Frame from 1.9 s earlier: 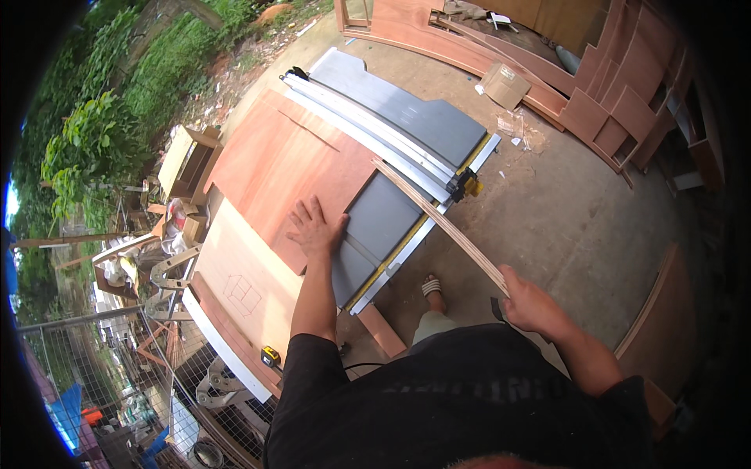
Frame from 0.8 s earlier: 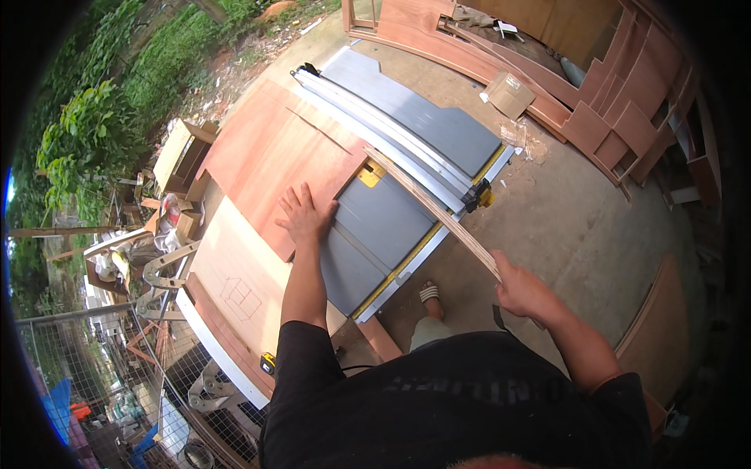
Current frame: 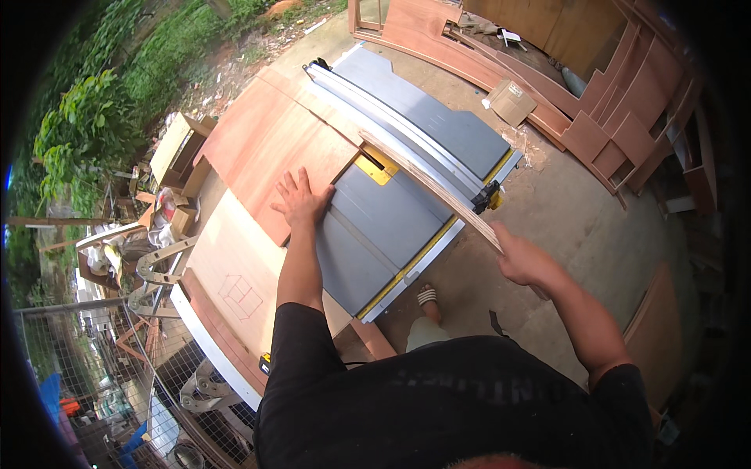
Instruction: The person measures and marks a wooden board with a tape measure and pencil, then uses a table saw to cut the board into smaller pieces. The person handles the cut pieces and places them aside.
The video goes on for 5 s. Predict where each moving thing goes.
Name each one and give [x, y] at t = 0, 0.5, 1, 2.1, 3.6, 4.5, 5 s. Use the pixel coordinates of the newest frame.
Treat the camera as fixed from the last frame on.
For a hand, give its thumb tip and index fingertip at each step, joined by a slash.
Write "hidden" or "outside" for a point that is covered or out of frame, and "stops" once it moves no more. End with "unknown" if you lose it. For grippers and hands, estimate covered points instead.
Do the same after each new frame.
notched plywood panel: [276, 154] [271, 151] [266, 148] [259, 146] [344, 309] [420, 288] [414, 265]
wooden push stick: [440, 195] [433, 179] [417, 152] [429, 123] [385, 306] [578, 333] [565, 342]
narrow plywood offcut strip: [312, 103] [295, 97] [271, 93] hidden hidden hidden hidden
right hand: [503, 256]/[495, 228] [490, 220]/[480, 199] [468, 176]/[456, 160] [515, 234]/[502, 193] [449, 316]/[431, 308] [591, 377]/[589, 348] [585, 382]/[587, 354]

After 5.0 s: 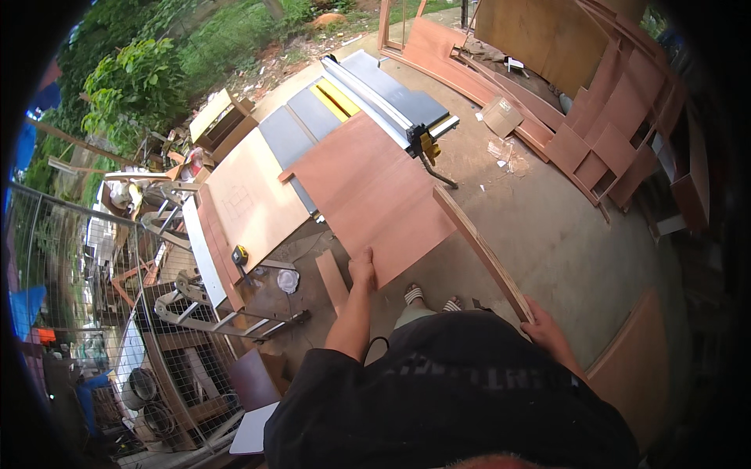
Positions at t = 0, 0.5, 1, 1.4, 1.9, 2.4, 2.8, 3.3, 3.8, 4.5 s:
notched plywood panel: [370, 197] [366, 193] [368, 192] [369, 192] [370, 177] [363, 188] [367, 187] [369, 193] [369, 193] [346, 210]
wooden push stick: [487, 258] [502, 280] [503, 271] [400, 207] [261, 197] [254, 207] stops
left hand: [369, 247]/[358, 252] [364, 231]/[333, 233] [362, 230]/[325, 233] [363, 230]/[328, 231] [377, 243]/[359, 234] [368, 242]/[337, 238] [350, 212]/[322, 196] [350, 179]/[324, 165] [351, 180]/[324, 165] [316, 206]/[296, 199]
right hand: [524, 326]/[525, 296] [538, 349]/[540, 319] [539, 344]/[540, 314] [461, 262]/[451, 232] [285, 228]/[284, 212] [420, 259]/[395, 236] [410, 246]/[394, 238] [404, 252]/[390, 243] [405, 254]/[390, 246] [386, 264]/[370, 260]

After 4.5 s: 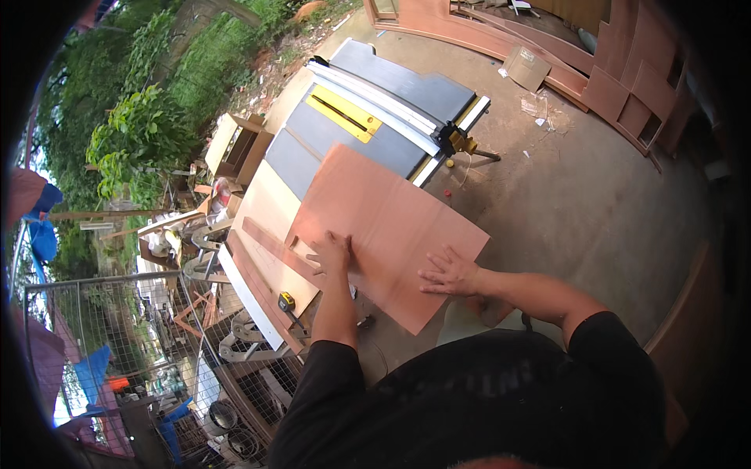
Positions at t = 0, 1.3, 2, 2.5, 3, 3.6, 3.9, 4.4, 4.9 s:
notched plywood panel: [385, 234] [309, 221] stops
left hand: [351, 237]/[328, 232] [513, 305]/[495, 327] [511, 313]/[497, 330] [358, 376]/[354, 385] [464, 294]/[460, 302] [544, 210]/[540, 223] [553, 168]/[553, 182] [462, 59]/[468, 61] [372, 54]/[371, 64]
right hand: [440, 290]/[422, 288] [437, 238]/[411, 223] [429, 236]/[407, 219] [581, 195]/[581, 180] [628, 221]/[630, 222] [554, 45]/[555, 44] [572, 53]/[572, 56] [371, 3]/[375, 1] [335, 63]/[336, 63]

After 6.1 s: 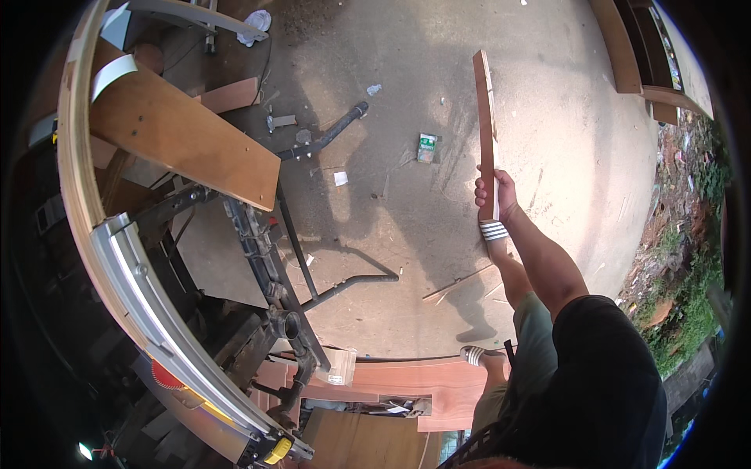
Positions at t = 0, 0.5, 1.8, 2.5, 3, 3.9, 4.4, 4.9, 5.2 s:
narrow plywood offcut strip: [486, 135] outside [238, 441] [137, 357] [90, 257] [76, 230] stops
yellow and black tape measure: [58, 128] [58, 128] [58, 128] [58, 128] [58, 128] [62, 121] [52, 233] [61, 254] [83, 293]
left hand: [298, 459]/[281, 452] outside/[309, 468] [246, 445]/[240, 436] [135, 356]/[142, 347] [146, 293]/[150, 287] [82, 119]/[74, 104] [66, 237]/[68, 215] [74, 240]/[75, 232] [77, 199]/[74, 196]
right hand: [496, 168]/[477, 168] outside [247, 424]/[244, 413] [162, 364]/[167, 360] [116, 281]/[122, 279] [107, 246]/[114, 244] [58, 246]/[52, 255] [70, 243]/[70, 234] [96, 283]/[104, 278]

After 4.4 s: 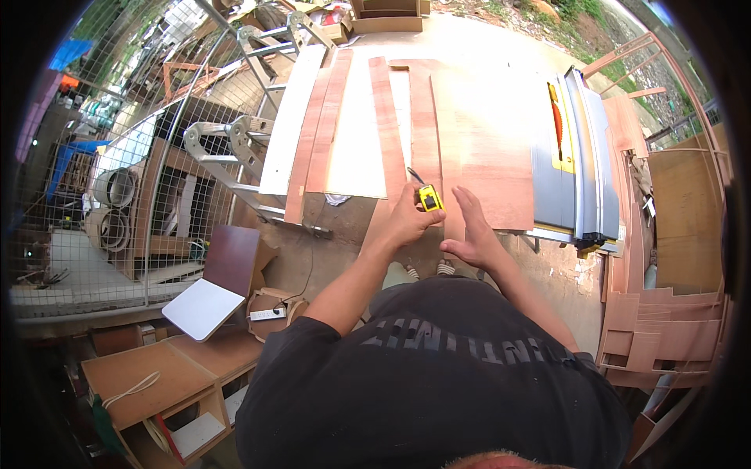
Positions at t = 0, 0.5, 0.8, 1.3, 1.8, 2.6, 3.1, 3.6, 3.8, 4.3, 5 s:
yellow and black tape measure: [429, 198] [455, 239] [510, 194] [522, 195] [524, 196] [513, 205] [421, 195] [431, 169] [477, 119] [483, 82] [484, 75]
left hand: [443, 212]/[426, 188] [448, 228]/[441, 229] [417, 191]/[409, 196] [442, 197]/[430, 192] [444, 202]/[443, 183] [448, 198]/[449, 193] [418, 191]/[426, 186] [427, 164]/[424, 163] [422, 106]/[416, 111] [430, 84]/[423, 88] [431, 84]/[427, 88]
right hand: [444, 232]/[455, 194] [445, 256]/[441, 213] [503, 201]/[499, 197] [521, 197]/[519, 201] [522, 199]/[521, 202] [504, 205]/[503, 193] [415, 189]/[422, 167] [434, 179]/[428, 151] [468, 124]/[465, 113] [487, 89]/[484, 92] [484, 82]/[483, 84]

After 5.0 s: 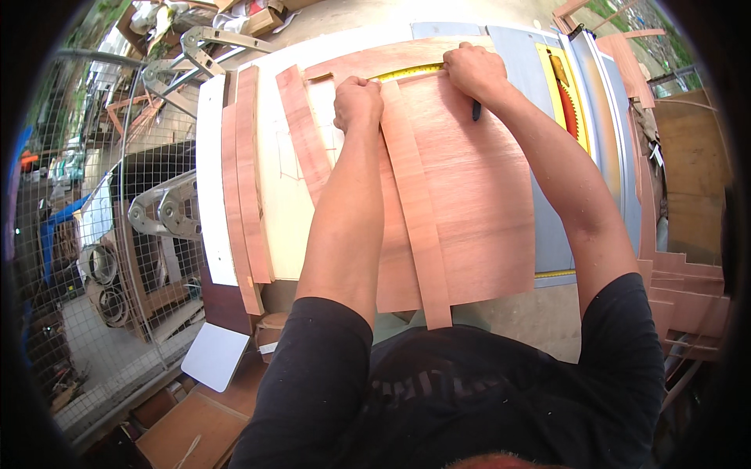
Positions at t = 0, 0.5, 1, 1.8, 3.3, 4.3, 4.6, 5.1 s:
wooden push stick: [311, 150] [311, 150] [311, 150] [311, 150] [311, 150] [324, 170] [293, 166] [270, 179]
narrow plywood offcut strip: [417, 202] [417, 202] [417, 202] [421, 192] [394, 166] [438, 177] [448, 171] [445, 183]
yellow and black tape measure: [454, 67] [455, 66] [372, 191] [221, 217] [219, 232] stops
left hand: [376, 83]/[371, 91] [379, 82]/[375, 90] [354, 178]/[359, 170] [235, 206]/[220, 200] [411, 195]/[380, 163] [361, 219]/[336, 200] [305, 213]/[290, 197] [258, 211]/[228, 197]
right hand: [456, 64]/[455, 65] [458, 64]/[460, 65] [367, 176]/[387, 152] [426, 310]/[455, 279] [524, 327]/[528, 317] [446, 294]/[475, 255] [446, 287]/[477, 255] [436, 299]/[470, 268]

